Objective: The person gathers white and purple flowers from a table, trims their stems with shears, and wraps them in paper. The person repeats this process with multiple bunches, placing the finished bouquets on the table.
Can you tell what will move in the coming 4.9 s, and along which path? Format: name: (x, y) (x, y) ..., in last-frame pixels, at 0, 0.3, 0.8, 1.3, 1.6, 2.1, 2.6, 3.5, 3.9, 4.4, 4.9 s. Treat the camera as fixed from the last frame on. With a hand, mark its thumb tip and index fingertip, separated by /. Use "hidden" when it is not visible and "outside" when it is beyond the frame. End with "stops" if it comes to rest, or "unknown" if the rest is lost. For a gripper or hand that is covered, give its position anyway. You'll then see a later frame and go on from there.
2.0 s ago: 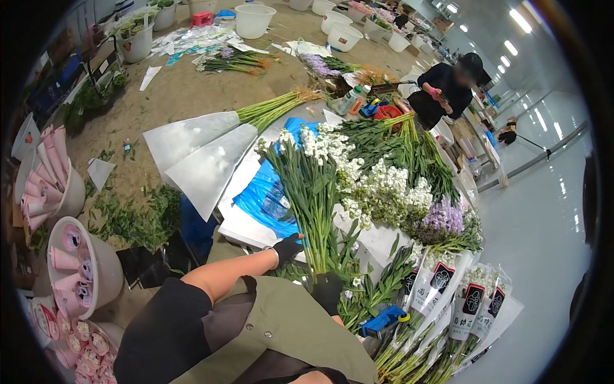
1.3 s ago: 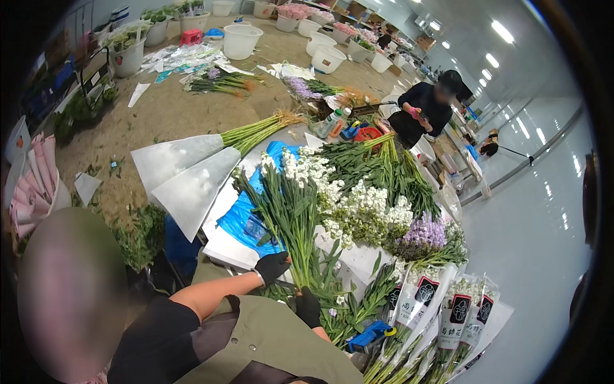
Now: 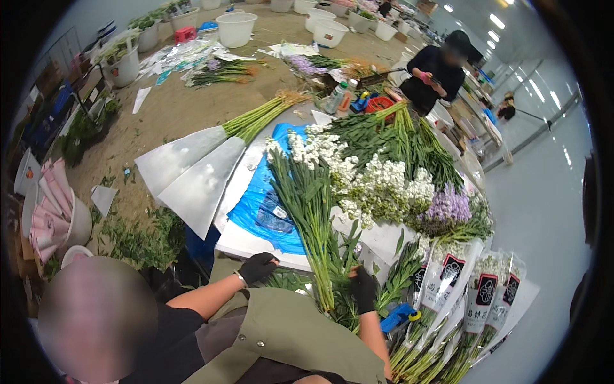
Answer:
bunch of white flowers with trimmed stems: (307, 206) (306, 200) (316, 197) (321, 202) (325, 192) (328, 199) (332, 196) (331, 197) (325, 198) (329, 201) (329, 201)
single white flower stem: hidden hidden hidden hidden hidden hidden hidden hidden hidden (321, 211) (496, 203)
left hand: (276, 265)/(275, 263) (289, 267)/(286, 268) (304, 254)/(306, 249) (309, 253)/(312, 253) (319, 253)/(324, 246) (298, 256)/(294, 257) (305, 258)/(292, 259) (301, 266)/(304, 263) (300, 265)/(303, 260) (300, 266)/(300, 263) (294, 262)/(297, 262)
right hand: (354, 276)/(356, 271) (322, 285)/(330, 275) (327, 293)/(324, 286) (338, 288)/(339, 284) (329, 292)/(321, 290) (321, 289)/(329, 282) (332, 287)/(334, 285) (313, 289)/(308, 287) (326, 289)/(322, 286) (336, 290)/(335, 291) (462, 258)/(468, 250)

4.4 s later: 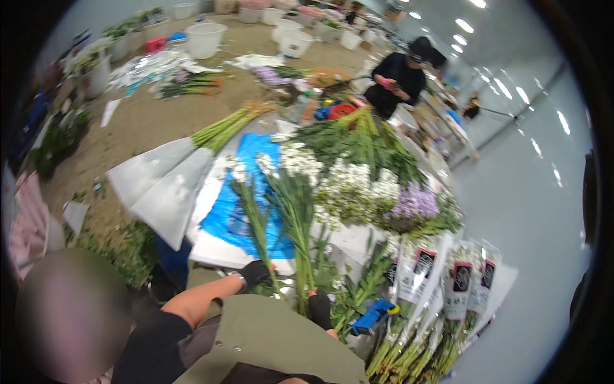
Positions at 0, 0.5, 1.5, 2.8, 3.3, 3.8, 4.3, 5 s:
bunch of white flowers with trimmed stems: (296, 206) (296, 207) (253, 215) (250, 211) (259, 208) (253, 219) stops
single white flower stem: (288, 216) (460, 193) hidden hidden hidden hidden hidden hidden
left hand: (273, 272)/(272, 269) (266, 269)/(270, 268) (271, 270)/(276, 266) (278, 269)/(282, 272) (283, 272)/(288, 271) (278, 265)/(286, 266) (280, 265)/(288, 267) (278, 264)/(280, 268)
right hand: (311, 292)/(310, 293) (432, 248)/(438, 241) (304, 289)/(309, 285) (297, 287)/(305, 278) (312, 285)/(311, 288) (295, 292)/(297, 297) (300, 294)/(303, 281) (307, 289)/(305, 291)

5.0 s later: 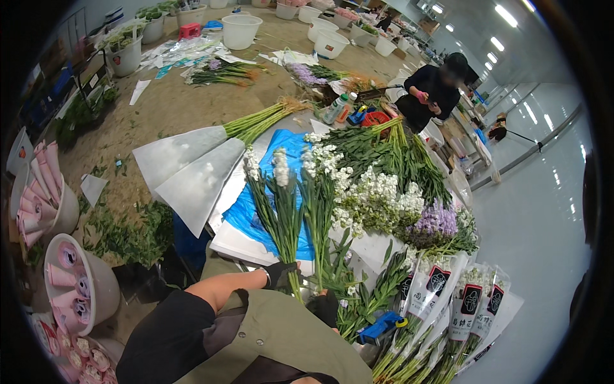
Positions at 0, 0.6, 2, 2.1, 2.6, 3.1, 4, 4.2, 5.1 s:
bunch of white flowers with trimmed stems: (281, 216) (278, 209) (276, 211) (275, 211) (274, 209) (274, 210) (274, 206) (275, 207) (268, 206)
single white flower stem: hidden hidden hidden hidden hidden (330, 219) (312, 228) (315, 228) (492, 214)
right hand: (322, 293)/(320, 294) (312, 296)/(315, 295) (313, 297)/(308, 299) (312, 296)/(307, 298) (314, 291)/(317, 291) (327, 293)/(327, 291) (331, 304)/(334, 298) (329, 305)/(328, 300) (463, 261)/(471, 260)

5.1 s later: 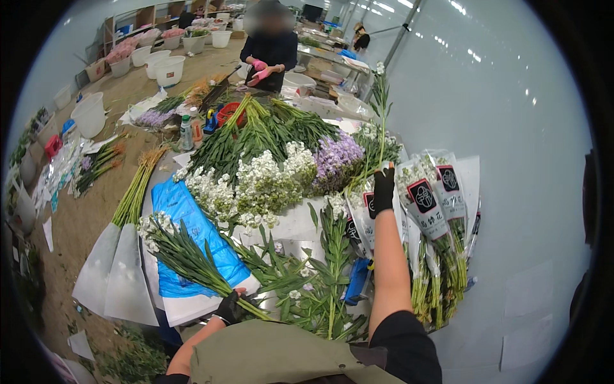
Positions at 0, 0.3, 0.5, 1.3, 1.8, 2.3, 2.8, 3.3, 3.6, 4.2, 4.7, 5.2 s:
bunch of white flowers with trimmed stems: (190, 257) (189, 263) (191, 261) (327, 229) (339, 259) stops
leafy bunch of white flowers: (219, 144) (219, 144) (219, 144) (219, 144) (219, 144) (219, 144) (221, 153) (219, 137) (228, 83) (208, 223) (194, 237) (211, 236)
left hand: (240, 290)/(248, 288) (235, 293)/(241, 292) (236, 290)/(241, 291) (283, 291)/(283, 274) (202, 263)/(195, 248) (202, 262)/(198, 251) (203, 267)/(200, 253) (203, 267)/(200, 254) (203, 264)/(199, 252) (189, 246)/(204, 235) (166, 237)/(173, 237) (210, 288)/(218, 288)
right hand: (384, 176)/(393, 168) (315, 232)/(320, 219) (266, 308)/(262, 293) (323, 325)/(325, 323) (331, 343)/(337, 340) (253, 204)/(257, 196) (221, 137)/(244, 140) (232, 116)/(230, 118) (246, 72)/(242, 70) (225, 232)/(210, 233) (249, 299)/(243, 296) (278, 299)/(280, 286)

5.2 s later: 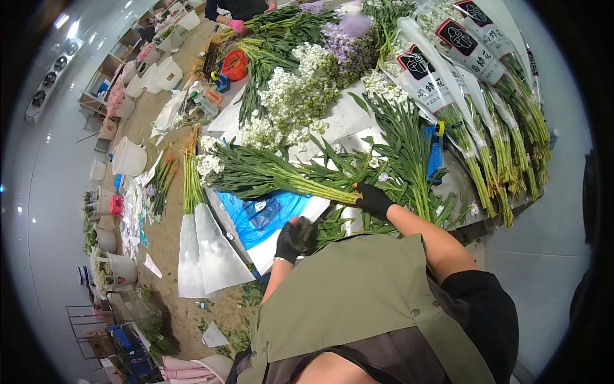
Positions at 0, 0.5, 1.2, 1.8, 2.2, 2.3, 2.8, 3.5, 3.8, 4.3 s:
leafy bunch of white flowers: (267, 173) (260, 187) (250, 185) (254, 187) (251, 190) (252, 191) (250, 189) (251, 184) (252, 180) (255, 185)
left hand: (289, 221)/(297, 218) (303, 198)/(311, 202) (303, 203)/(305, 207) (299, 199)/(300, 204) (298, 200)/(299, 206) (299, 200)/(300, 206) (294, 199)/(295, 207) (291, 190)/(295, 197) (300, 184)/(306, 186) (299, 190)/(304, 184)
right hand: (357, 203)/(354, 188) (342, 218)/(333, 212) (333, 222)/(330, 216) (347, 232)/(348, 222) (356, 218)/(351, 211) (356, 217)/(350, 210) (354, 229)/(355, 219) (360, 214)/(361, 211) (333, 243)/(331, 240) (374, 189)/(380, 200)

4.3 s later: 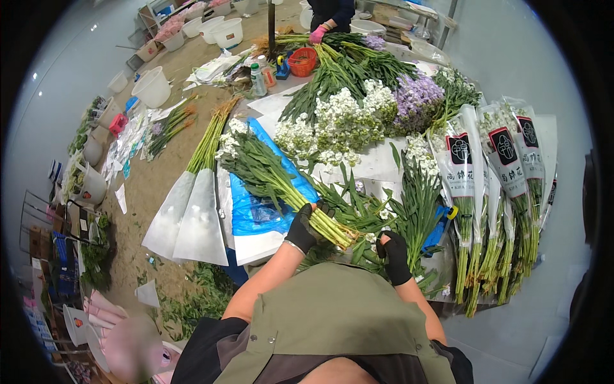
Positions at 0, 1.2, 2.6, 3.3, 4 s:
left hand: (313, 205)/(319, 202) (314, 220)/(318, 223) (328, 225)/(324, 238) (300, 226)/(297, 232) (285, 224)/(287, 227)
right hand: (383, 237)/(382, 249) (463, 261)/(460, 252) (344, 238)/(344, 225) (354, 218)/(352, 215) (362, 229)/(362, 221)

